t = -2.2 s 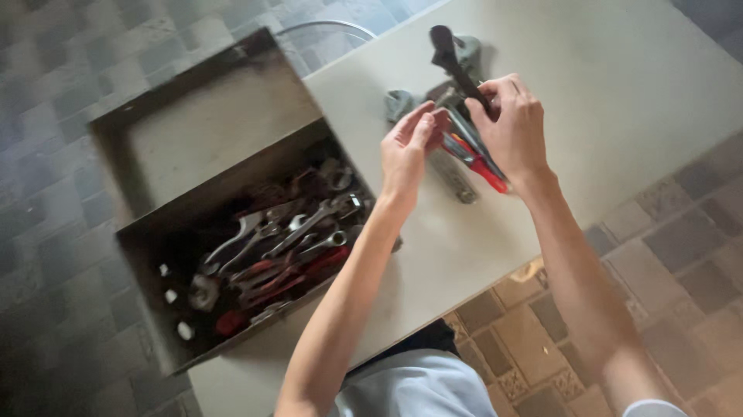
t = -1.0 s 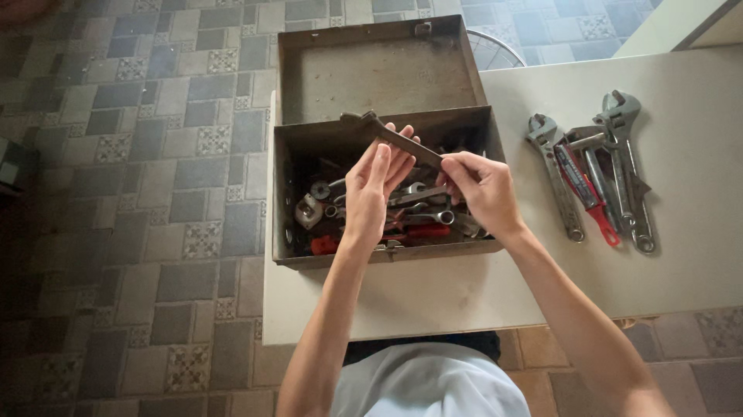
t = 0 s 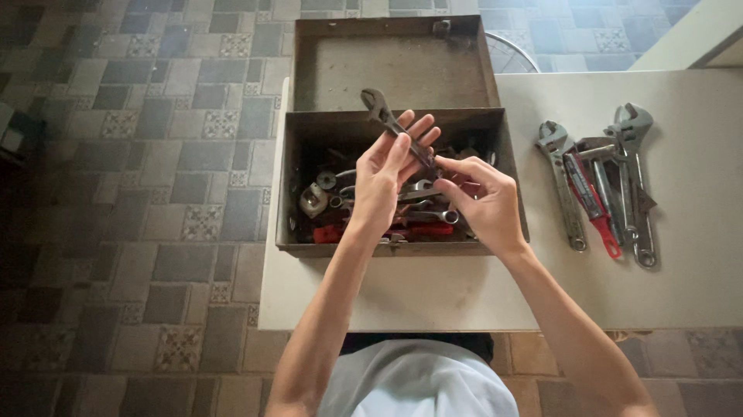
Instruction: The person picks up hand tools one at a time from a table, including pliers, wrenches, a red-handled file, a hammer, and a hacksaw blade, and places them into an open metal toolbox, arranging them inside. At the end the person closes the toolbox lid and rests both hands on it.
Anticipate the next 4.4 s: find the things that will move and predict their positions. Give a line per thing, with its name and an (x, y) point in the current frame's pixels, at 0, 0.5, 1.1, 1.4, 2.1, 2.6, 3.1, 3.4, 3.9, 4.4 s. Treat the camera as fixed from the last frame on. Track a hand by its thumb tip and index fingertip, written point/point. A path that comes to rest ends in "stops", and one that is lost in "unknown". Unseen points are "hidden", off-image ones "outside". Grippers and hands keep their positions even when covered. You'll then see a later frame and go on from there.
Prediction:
small dark adjustable wrench: (398, 131) (383, 113) (405, 162) (408, 164) hidden hidden hidden hidden hidden hidden
large silver adjustable wrench: (563, 183) (563, 183) (563, 183) (563, 183) (563, 183) (563, 183) (563, 183) (563, 183) (563, 183) (575, 164)
left hand: (403, 137)/(410, 112) (384, 126)/(384, 104) (401, 175)/(408, 166) (398, 175)/(402, 171) (405, 166)/(402, 160) (388, 185)/(384, 187) (391, 181)/(388, 182) (457, 182)/(456, 176) (587, 205)/(574, 195) (551, 195)/(547, 200)
right hand: (438, 187)/(436, 160) (474, 186)/(473, 172) (473, 183)/(470, 176) (473, 183)/(469, 177) (470, 189)/(469, 182) (455, 192)/(457, 188) (459, 188)/(461, 180) (520, 183)/(523, 171) (567, 226)/(585, 207) (565, 224)/(588, 200)

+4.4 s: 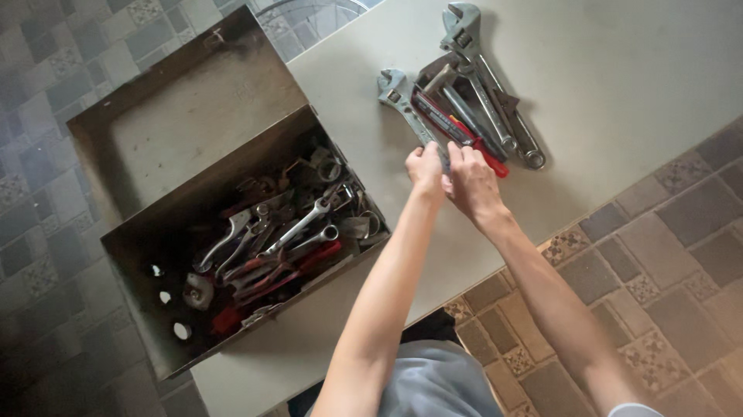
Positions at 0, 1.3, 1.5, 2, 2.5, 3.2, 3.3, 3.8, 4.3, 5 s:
large silver adjustable wrench: (416, 120) (200, 222) (168, 262) (160, 271) (179, 246) (154, 253) (149, 264) (155, 262) (187, 240) (251, 241)
left hand: (432, 143)/(434, 147) (78, 235)/(158, 171) (58, 288)/(120, 220) (63, 304)/(131, 230) (54, 307)/(132, 228) (61, 303)/(125, 228) (68, 298)/(127, 227) (90, 251)/(112, 224) (227, 211)/(210, 189) (274, 223)/(271, 212)
right hand: (447, 177)/(454, 143) (306, 259)/(293, 227) (283, 285)/(259, 250) (279, 293)/(244, 260) (295, 248)/(276, 261) (277, 281)/(263, 251) (265, 301)/(249, 261) (283, 276)/(263, 248) (322, 214)/(321, 197) (316, 214)/(316, 197)

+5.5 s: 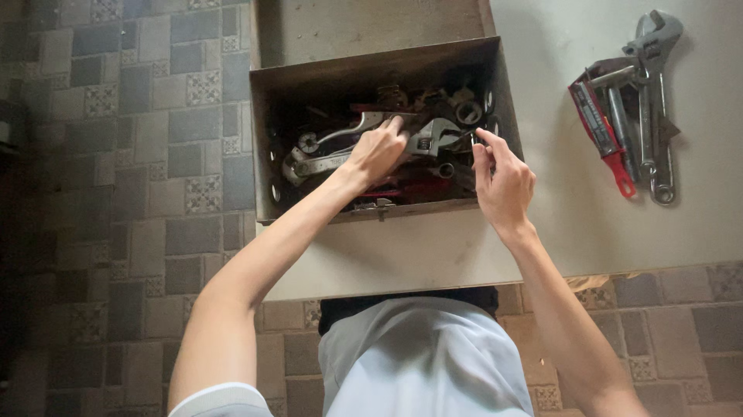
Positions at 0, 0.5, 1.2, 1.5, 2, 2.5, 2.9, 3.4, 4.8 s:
red-handled file in sleeve: (601, 138) (601, 138) (601, 138) (601, 138) (601, 138) (598, 130) (592, 131) (592, 126) (349, 127)
left hand: (399, 147)/(396, 138) (355, 114)/(347, 101) (335, 161)/(326, 159) (336, 159)/(327, 157) (426, 148)/(423, 135) (607, 159)/(604, 152) (579, 163)/(570, 159) (582, 157)/(575, 152) (333, 123)/(340, 104)
right hand: (475, 145)/(477, 131) (468, 150)/(471, 137) (451, 155)/(454, 152) (452, 156)/(455, 156) (558, 143)/(564, 130) (602, 157)/(621, 150) (597, 157)/(612, 154) (599, 151)/(606, 153) (400, 164)/(399, 141)

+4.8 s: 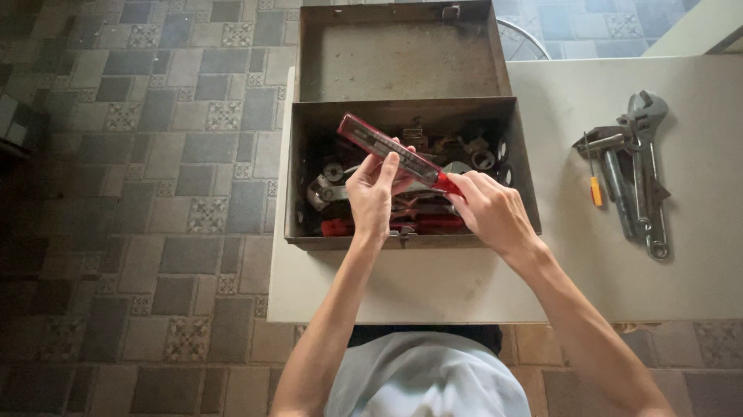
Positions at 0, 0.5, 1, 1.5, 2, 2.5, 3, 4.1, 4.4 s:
red-handled file in sleeve: (403, 159) (424, 146) (426, 144) (409, 139) (390, 129) (409, 193) (406, 215) stops
left hand: (392, 153)/(397, 139) (395, 141)/(407, 130) (397, 144)/(409, 133) (408, 148)/(411, 135) (387, 131)/(387, 113) (402, 188)/(414, 185) (404, 204)/(412, 203) (404, 189)/(401, 190) (462, 176)/(461, 171)
right hand: (447, 194)/(449, 174) (459, 193)/(437, 193) (455, 193)/(437, 190) (440, 199)/(446, 174) (482, 180)/(487, 168) (490, 184)/(493, 182) (491, 184)/(493, 184) (490, 189)/(492, 187) (557, 180)/(554, 174)

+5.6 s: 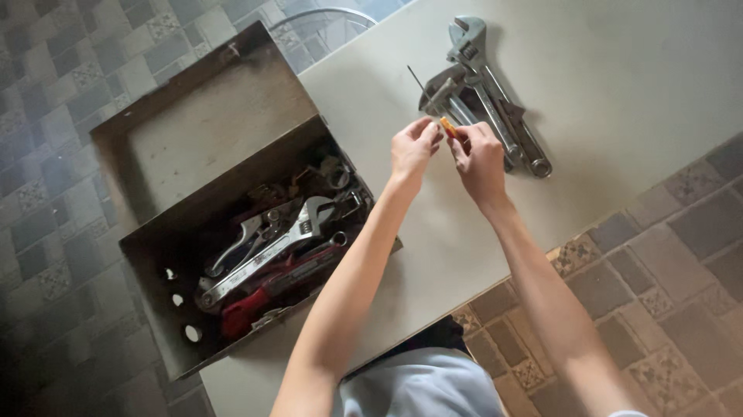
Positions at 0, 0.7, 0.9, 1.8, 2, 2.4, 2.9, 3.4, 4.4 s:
small yellow-handled screwdriver: (438, 110) (253, 212) (218, 244) (230, 239) (223, 240) (222, 243) (207, 226) (267, 214) (254, 238)
left hand: (434, 125)/(432, 117) (237, 219)/(242, 201) (204, 251)/(209, 233) (205, 251)/(211, 237) (209, 250)/(212, 230) (219, 248)/(226, 228) (202, 238)/(202, 232) (260, 219)/(263, 223) (251, 268)/(253, 268)
right hand: (450, 139)/(454, 132) (296, 215)/(284, 197) (265, 239)/(251, 223) (277, 219)/(289, 243) (269, 232)/(274, 237) (265, 255)/(263, 238) (321, 219)/(327, 212) (319, 221)/(326, 215) (316, 224)/(326, 215)

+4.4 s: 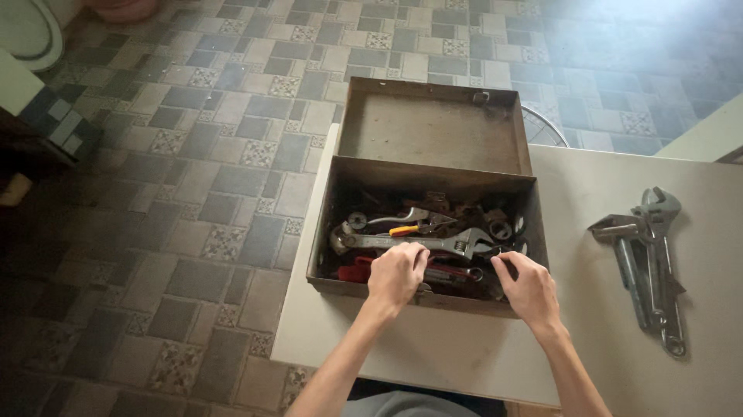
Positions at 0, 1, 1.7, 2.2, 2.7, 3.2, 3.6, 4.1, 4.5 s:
T-shaped socket wrench: (616, 233) (616, 233) (616, 233) (622, 198) (460, 192) (423, 191) (435, 186) (439, 183) (424, 197)
left hand: (427, 251)/(422, 253) (638, 282)/(640, 282) (589, 254)/(588, 253) (590, 210)/(589, 206) (434, 196)/(465, 182) (388, 196)/(414, 176) (407, 202)/(397, 169) (394, 192)/(407, 166) (372, 185)/(431, 170)
right hand: (495, 258)/(501, 256) (632, 287)/(644, 280) (612, 252)/(612, 254) (621, 221)/(630, 223) (477, 230)/(487, 222) (459, 245)/(464, 237) (465, 247)/(453, 254) (470, 249)/(460, 251) (443, 266)/(445, 260)

